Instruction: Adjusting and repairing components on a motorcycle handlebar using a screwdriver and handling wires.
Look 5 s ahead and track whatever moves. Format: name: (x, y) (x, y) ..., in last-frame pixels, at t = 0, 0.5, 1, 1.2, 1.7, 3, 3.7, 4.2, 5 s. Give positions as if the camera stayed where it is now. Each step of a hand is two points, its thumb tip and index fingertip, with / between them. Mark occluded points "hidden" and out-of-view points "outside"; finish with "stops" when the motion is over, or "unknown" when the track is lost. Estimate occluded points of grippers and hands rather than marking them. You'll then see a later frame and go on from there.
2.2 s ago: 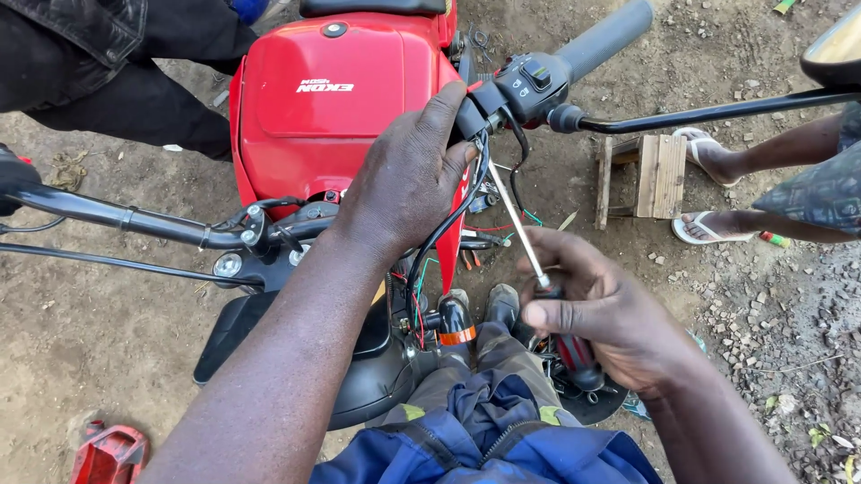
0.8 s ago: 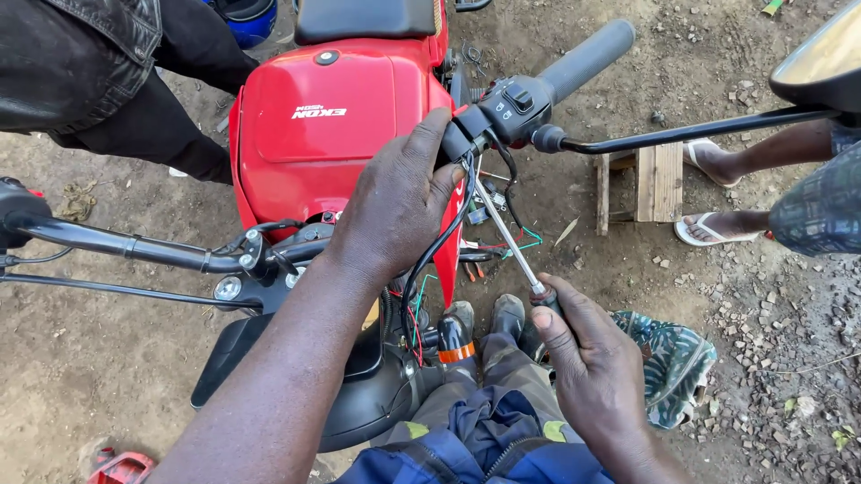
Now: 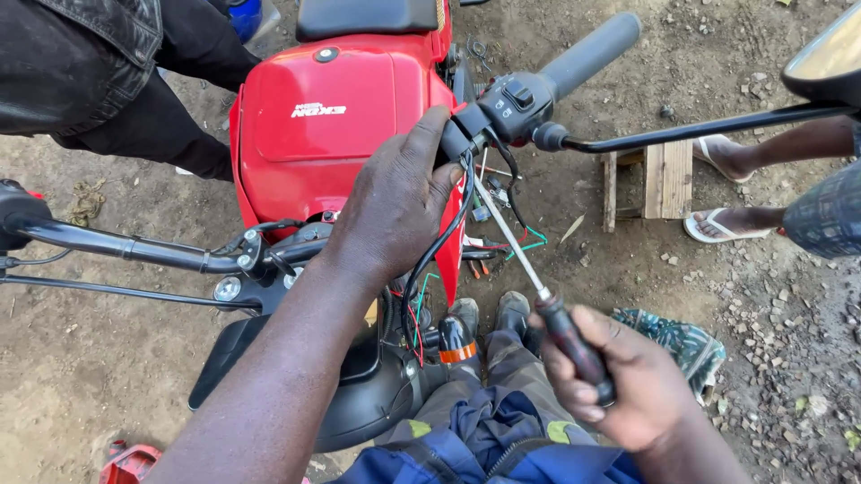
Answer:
screwdriver with red and black handle: (541, 289) (540, 284) (544, 280) (548, 284) (550, 293) (543, 284) (545, 286) (547, 267) (525, 287)
left hand: (451, 170)/(441, 103) (454, 173)/(444, 104) (455, 170)/(444, 104) (453, 170)/(444, 101) (454, 170)/(444, 101) (452, 171)/(447, 105) (481, 161)/(440, 135) (454, 171)/(448, 114) (454, 174)/(446, 115)
right hand: (577, 315)/(541, 314) (565, 328)/(552, 304) (571, 313)/(563, 289) (595, 327)/(553, 320) (582, 318)/(540, 316) (589, 318)/(547, 325) (568, 330)/(564, 299) (550, 308)/(564, 273) (527, 339)/(540, 319)

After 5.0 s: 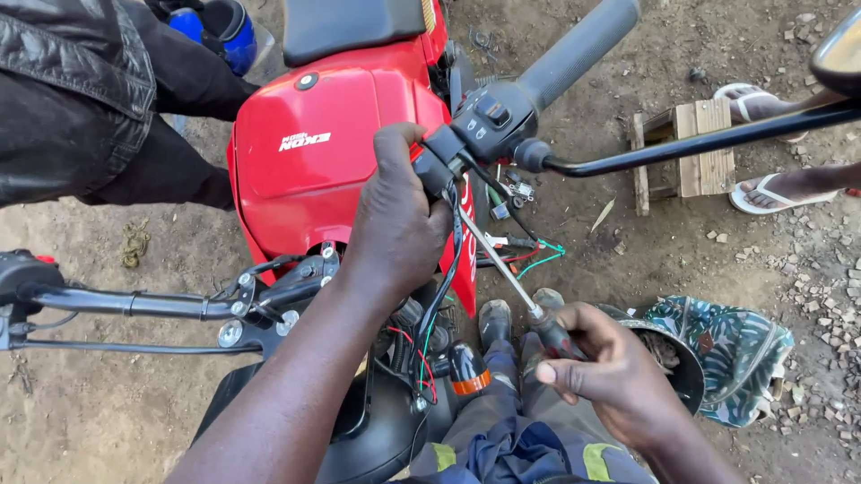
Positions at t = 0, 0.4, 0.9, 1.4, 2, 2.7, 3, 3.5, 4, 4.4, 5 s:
screwdriver with red and black handle: (533, 308) (544, 297) (549, 311) (541, 330) (535, 332) (551, 313) (556, 314) (554, 315) (557, 311) (548, 315) (548, 316)
left hand: (438, 198)/(419, 137) (443, 201)/(417, 145) (462, 183)/(425, 149) (457, 182)/(425, 154) (456, 180)/(423, 153) (460, 180)/(424, 150) (462, 188)/(430, 162) (465, 181)/(425, 149) (463, 178)/(431, 149) stops
right hand: (539, 367)/(553, 342) (550, 341)/(568, 292) (575, 379)/(585, 344) (586, 379)/(556, 335) (591, 370)/(558, 336) (561, 357)/(578, 304) (566, 363)/(581, 307) (579, 380)/(584, 336) (580, 363)/(593, 315) (582, 373)/(575, 328) (584, 371)/(576, 326)

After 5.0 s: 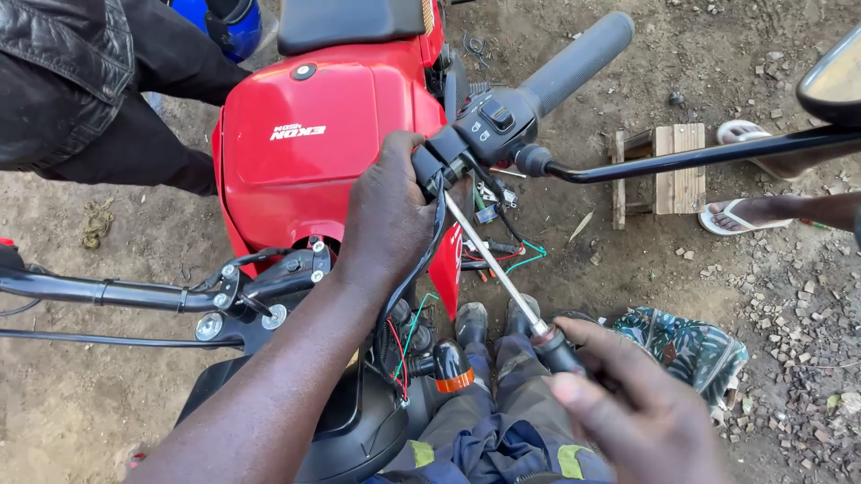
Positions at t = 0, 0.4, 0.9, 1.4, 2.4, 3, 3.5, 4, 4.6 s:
screwdriver with red and black handle: (538, 325) (549, 317) (533, 333) (545, 326) (566, 312) (561, 309) (560, 310) (563, 309) (530, 303)
left hand: (467, 180)/(432, 153) (465, 179)/(433, 156) (463, 179)/(431, 153) (467, 179)/(430, 158) (453, 217)/(438, 168) (457, 201)/(446, 160) (448, 202)/(441, 165) (452, 207)/(444, 171) (453, 204)/(446, 174)
right hand: (570, 380)/(564, 337) (569, 374)/(584, 319) (585, 383)/(533, 355) (571, 385)/(564, 321) (591, 370)/(586, 320) (584, 367)/(581, 320) (584, 367)/(584, 317) (590, 363)/(604, 328) (582, 345)/(550, 348)

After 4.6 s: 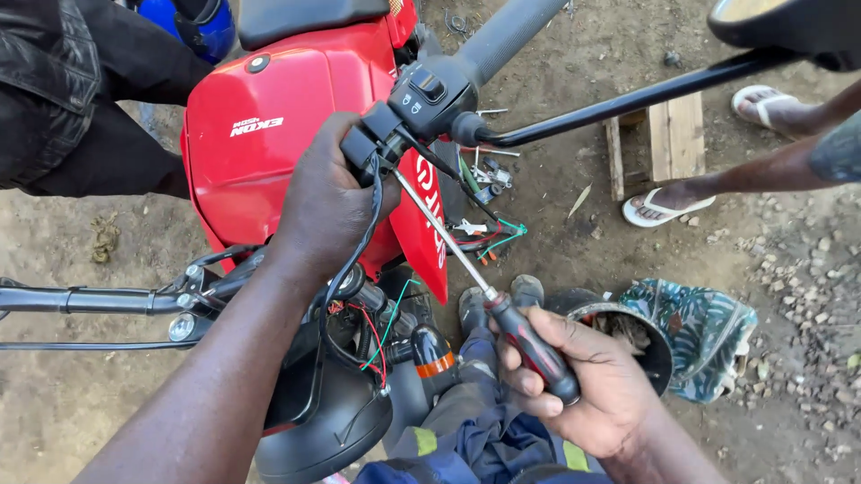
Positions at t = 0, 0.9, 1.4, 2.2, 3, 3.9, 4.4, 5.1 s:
screwdriver with red and black handle: (487, 289) (510, 283) (511, 272) (504, 287) (499, 301) (503, 293) (508, 283) (503, 285)
left hand: (394, 194)/(383, 164) (412, 185)/(391, 154) (408, 183)/(386, 155) (382, 200)/(383, 142) (365, 109)/(352, 192) (355, 107)/(336, 191) (357, 105)/(340, 181) (355, 105)/(345, 189)
right hand: (540, 328)/(511, 334) (525, 325)/(540, 301) (524, 313)/(542, 274) (522, 338)/(525, 304) (515, 353)/(534, 303) (523, 337)/(524, 301) (548, 325)/(540, 314) (552, 333)/(527, 302)

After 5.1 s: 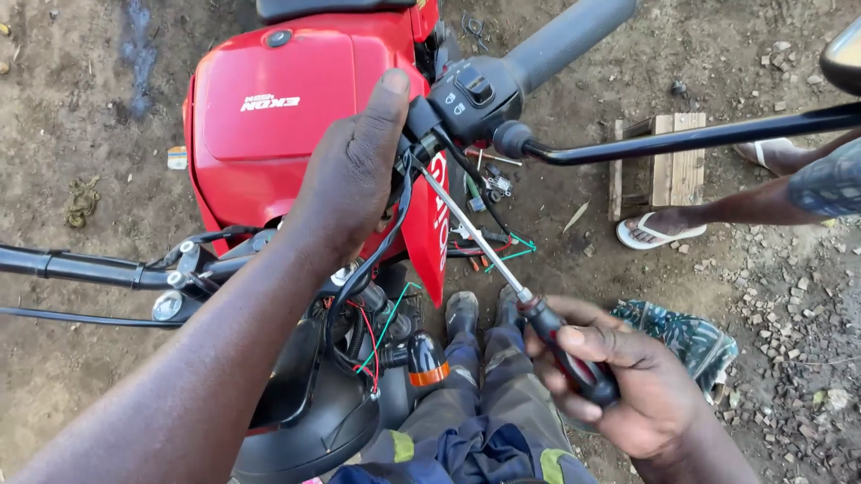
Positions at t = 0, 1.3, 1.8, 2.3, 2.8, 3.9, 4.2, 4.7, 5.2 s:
screwdriver with red and black handle: (519, 289) (521, 290) (529, 295) (521, 285) (523, 295) (567, 303) (552, 297) (525, 301) (526, 319)
left hand: (400, 81)/(376, 172) (397, 88)/(371, 174) (398, 83)/(373, 170) (396, 87)/(370, 170) (395, 82)/(376, 173) (435, 95)/(382, 146) (420, 76)/(432, 157) (411, 75)/(418, 151) (408, 74)/(413, 155)
right hand: (568, 343)/(541, 309) (543, 339)/(536, 301) (554, 361)/(541, 291) (542, 332)/(539, 294) (547, 358)/(541, 291) (576, 371)/(593, 299) (562, 364)/(571, 296) (535, 366)/(543, 310) (536, 390)/(547, 320)

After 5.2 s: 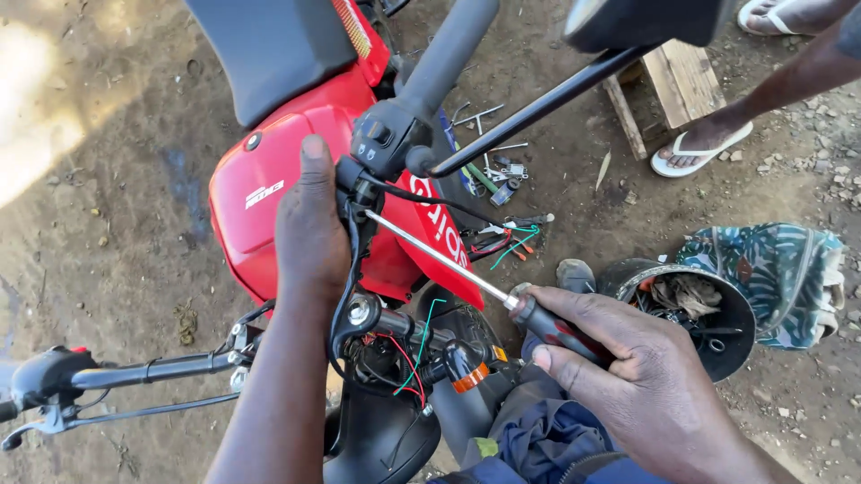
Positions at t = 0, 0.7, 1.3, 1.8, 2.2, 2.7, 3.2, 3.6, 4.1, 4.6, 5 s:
screwdriver with red and black handle: (507, 298) (492, 294) (496, 293) (495, 295) (488, 308) (498, 312) (516, 282) (508, 278) (499, 283) (516, 292) (498, 297)
left hand: (316, 144)/(350, 202) (313, 141)/(350, 199) (314, 143)/(372, 184) (317, 141)/(378, 176) (314, 144)/(368, 199) (323, 142)/(359, 205) (327, 154)/(346, 193) (329, 155)/(355, 190) (334, 157)/(360, 183) (323, 164)/(344, 172) (382, 240)/(352, 183)
right hand: (537, 359)/(527, 293) (527, 349)/(518, 285) (526, 347)/(518, 285) (533, 345)/(531, 289) (520, 357)/(506, 302) (533, 381)/(519, 302) (550, 354)/(537, 275) (544, 346)/(530, 269) (537, 348)/(524, 275) (554, 352)/(536, 282) (534, 351)/(508, 289)

